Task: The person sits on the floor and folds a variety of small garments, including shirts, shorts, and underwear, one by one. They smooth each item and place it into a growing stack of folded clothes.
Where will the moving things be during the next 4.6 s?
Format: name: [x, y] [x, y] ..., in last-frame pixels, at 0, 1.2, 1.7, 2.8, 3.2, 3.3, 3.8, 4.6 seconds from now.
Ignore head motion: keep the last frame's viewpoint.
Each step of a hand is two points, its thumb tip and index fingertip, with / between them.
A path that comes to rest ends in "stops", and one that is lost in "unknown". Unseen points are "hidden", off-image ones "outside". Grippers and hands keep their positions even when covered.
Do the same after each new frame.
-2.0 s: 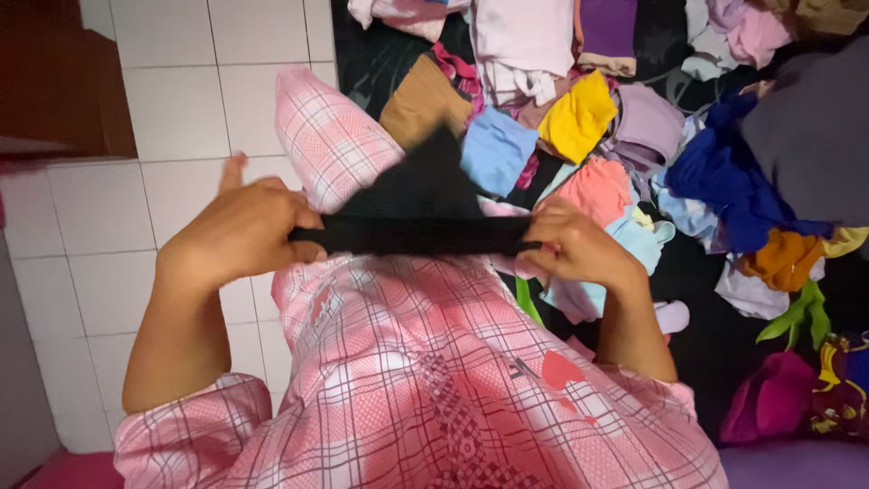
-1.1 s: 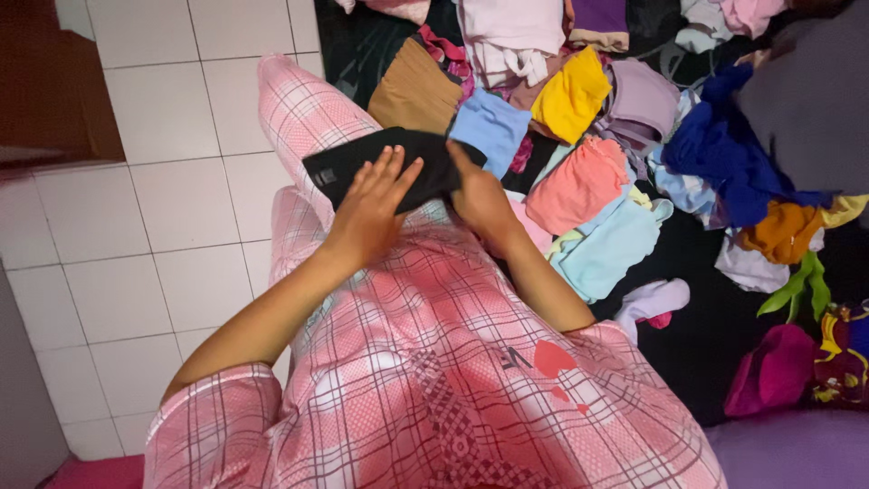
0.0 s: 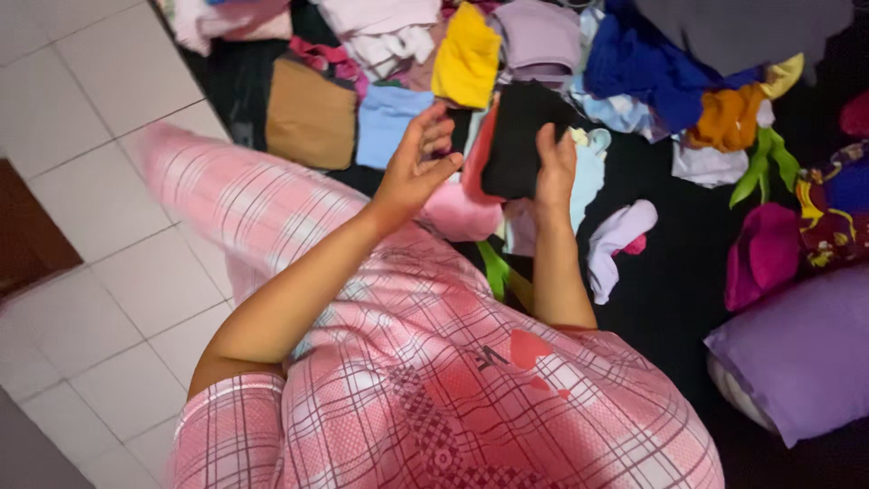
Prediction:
pale mint underwear: hidden outside outside [356, 166] [349, 168] [359, 161] [343, 143] [277, 132]
small pink shirt: hidden outside hidden [227, 199] stops
left hand: [460, 165]/[442, 111] [447, 114]/[450, 78] [391, 109]/[380, 72] [398, 193]/[372, 140] [285, 138]/[271, 121] [274, 144]/[261, 132] [232, 131]/[225, 116] [306, 128]/[255, 59]
right hand: [535, 128]/[545, 106] outside outside [374, 142]/[356, 123] [499, 52]/[483, 28] [520, 37]/[512, 12] [489, 64]/[478, 7] [364, 125]/[326, 72]

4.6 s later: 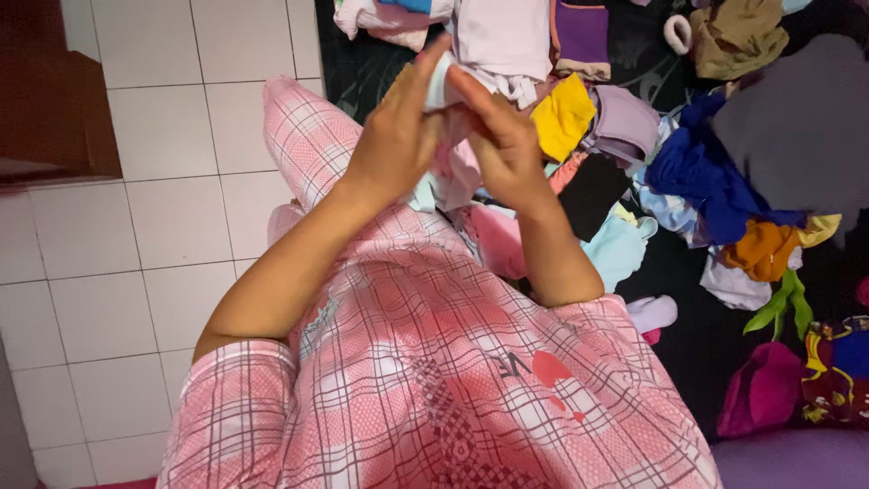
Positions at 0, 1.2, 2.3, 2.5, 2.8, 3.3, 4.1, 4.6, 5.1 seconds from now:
pale mint underwear: [441, 109] [401, 158] [360, 159] [385, 145] [425, 159] [465, 162] [620, 182] [623, 190] [623, 190]
small pink shirt: [459, 166] [459, 166] [459, 166] [459, 166] [459, 166] [459, 166] [587, 132] [583, 127] [570, 154]
left hand: [442, 115]/[437, 43] [205, 160]/[209, 150] [385, 183]/[387, 165] [411, 215]/[383, 159] [389, 173]/[394, 137] [457, 177]/[443, 115] [482, 172]/[477, 109] [464, 135]/[465, 130] [459, 169]/[457, 148]
right hand: [475, 131]/[472, 75] [565, 214]/[561, 201] [414, 191]/[419, 140] [455, 141]/[444, 118] [464, 161]/[429, 139] [508, 183]/[487, 142] [616, 195]/[671, 184] [635, 190]/[666, 171] [481, 171]/[487, 159]

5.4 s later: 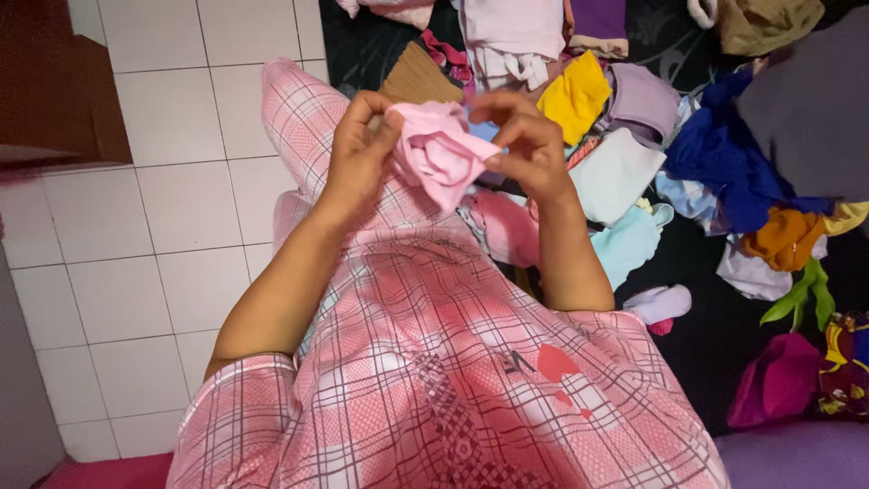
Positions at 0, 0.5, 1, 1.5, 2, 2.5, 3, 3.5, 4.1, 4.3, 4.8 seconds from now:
small pink shirt: [440, 149] [425, 159] [431, 141] [416, 161] [413, 184] [398, 146] [423, 139] [422, 170] [458, 153] [431, 157] [445, 170]
left hand: [402, 118]/[400, 114] [402, 131]/[413, 118] [435, 143]/[415, 71] [411, 128]/[427, 128] [397, 154]/[427, 147] [414, 181]/[407, 88] [353, 122]/[325, 79] [437, 162]/[443, 136] [432, 167]/[437, 146] [406, 135]/[426, 125] [422, 165]/[412, 111]
right hand: [484, 162]/[492, 154] [492, 138]/[497, 132] [464, 125]/[464, 105] [439, 142]/[456, 100] [465, 119]/[464, 107] [437, 142]/[440, 113] [553, 116]/[557, 109] [448, 173]/[445, 165] [441, 152]/[432, 131] [434, 185]/[428, 158] [465, 154]/[460, 143]

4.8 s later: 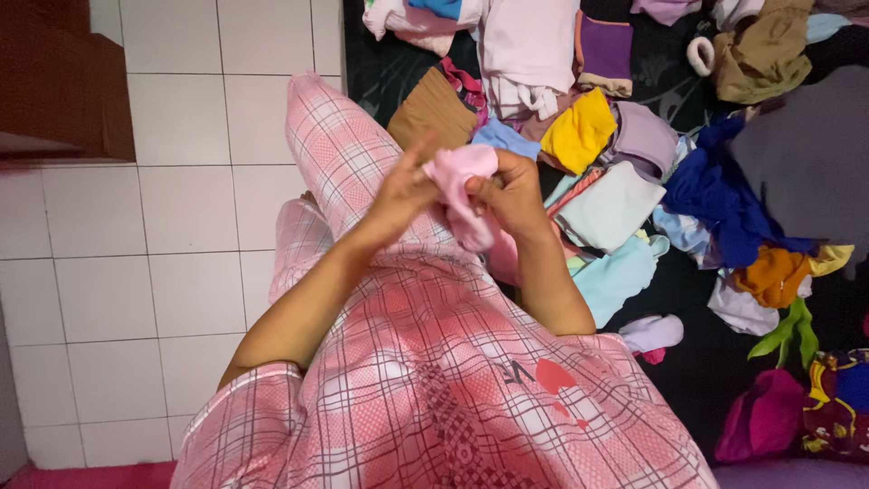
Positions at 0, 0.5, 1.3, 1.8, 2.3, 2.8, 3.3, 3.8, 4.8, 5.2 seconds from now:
small pink shirt: [464, 190] [436, 200] [438, 220] [438, 220] [438, 220] [466, 213] [481, 139] [477, 171] [425, 175] [453, 181]
folded bright blue garment: [434, 7] [434, 7] outside [404, 36] [431, 26] stops
folded white printed garment: [396, 16] [396, 16] outside outside outside outside outside hidden hidden hidden
left hand: [435, 184]/[429, 132] [420, 197]/[423, 182] [335, 11]/outside [328, 2]/outside [419, 50]/[403, 27] [453, 219]/[462, 192] [447, 180]/[446, 145] [388, 152]/[399, 154] [417, 164]/[439, 137] [468, 231]/[490, 219]
right hand: [478, 177]/[473, 166] [430, 72]/[451, 10] [512, 5]/outside [429, 50]/[410, 22] outside [481, 77]/[468, 44] [511, 171]/[504, 153] [592, 160]/[588, 164] [432, 204]/[419, 182] [436, 181]/[422, 159]

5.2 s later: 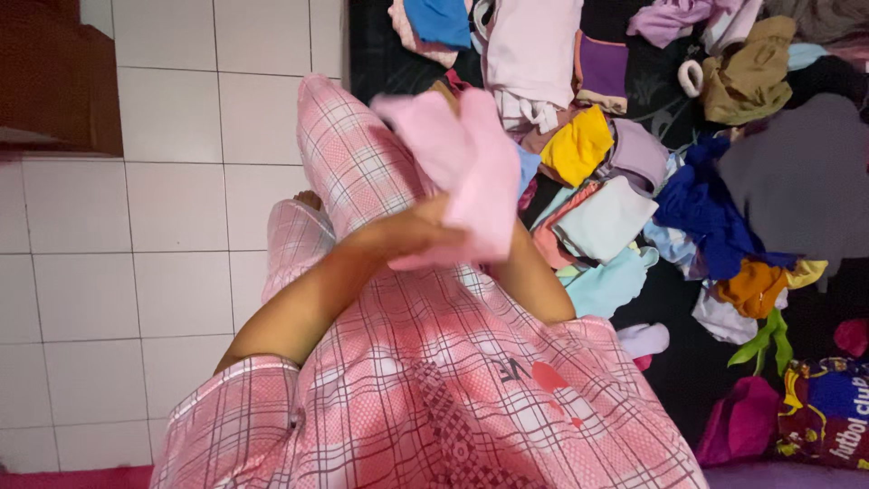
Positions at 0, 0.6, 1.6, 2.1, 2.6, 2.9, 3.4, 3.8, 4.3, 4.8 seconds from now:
small pink shirt: [459, 174] [436, 174] [459, 139] [396, 154] [422, 148] [513, 145] [476, 109] [443, 158] [414, 167] [418, 180]
left hand: [470, 224]/[490, 215] [394, 140]/[418, 131] [351, 185]/[359, 178] [386, 251]/[370, 190] [327, 199]/[360, 171] [319, 78]/[336, 71] [318, 27]/[331, 30] [315, 216]/[314, 208] [343, 101]/[327, 82] [318, 168]/[323, 153]
right hand: [439, 175]/[426, 154] [448, 203]/[435, 189] [593, 171]/[617, 151] [502, 209]/[502, 177] [587, 178]/[590, 160] [683, 143]/[708, 111] [649, 142]/[653, 132] [617, 224]/[612, 215] [519, 158]/[524, 136] [534, 179]/[533, 170]

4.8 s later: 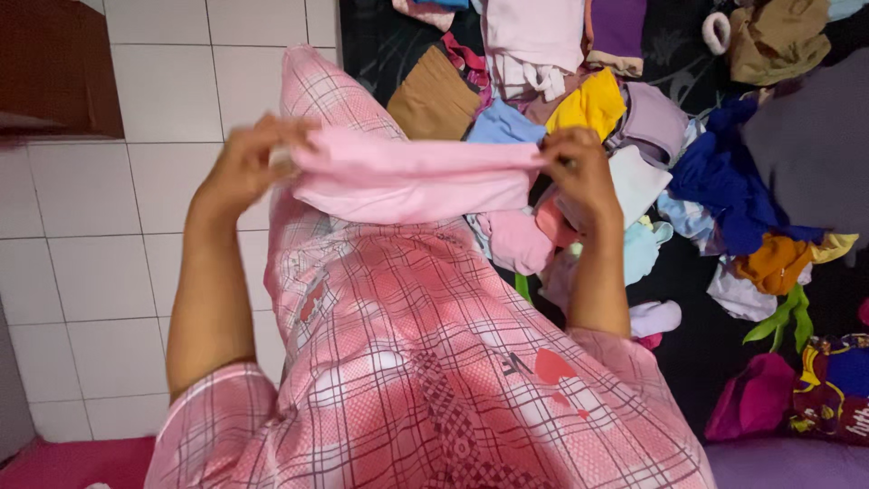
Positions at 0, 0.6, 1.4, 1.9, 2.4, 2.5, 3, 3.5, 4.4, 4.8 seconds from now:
small pink shirt: [414, 177] [408, 191] [461, 107] outside outside outside outside outside hidden hidden
lilac garment: [687, 10] [687, 10] [687, 10] [687, 10] [687, 10] [687, 10] outside [626, 142] hidden hidden
pale pink and gray underwear: [760, 14] [760, 14] [760, 14] [760, 14] [760, 14] [760, 14] outside [566, 69] [422, 117] [444, 120]
left hand: [310, 169]/[314, 153] [339, 186]/[325, 164] [434, 138]/[417, 79] [340, 17]/[391, 1] outside outside outside [448, 83]/outside [408, 110]/[428, 125] [402, 163]/[404, 149]
right hand: [539, 167]/[537, 157] [516, 184]/[529, 174] [466, 112]/[475, 69] outside outside outside outside [623, 57]/[636, 28] [466, 140]/[491, 80] [490, 94]/[482, 73]

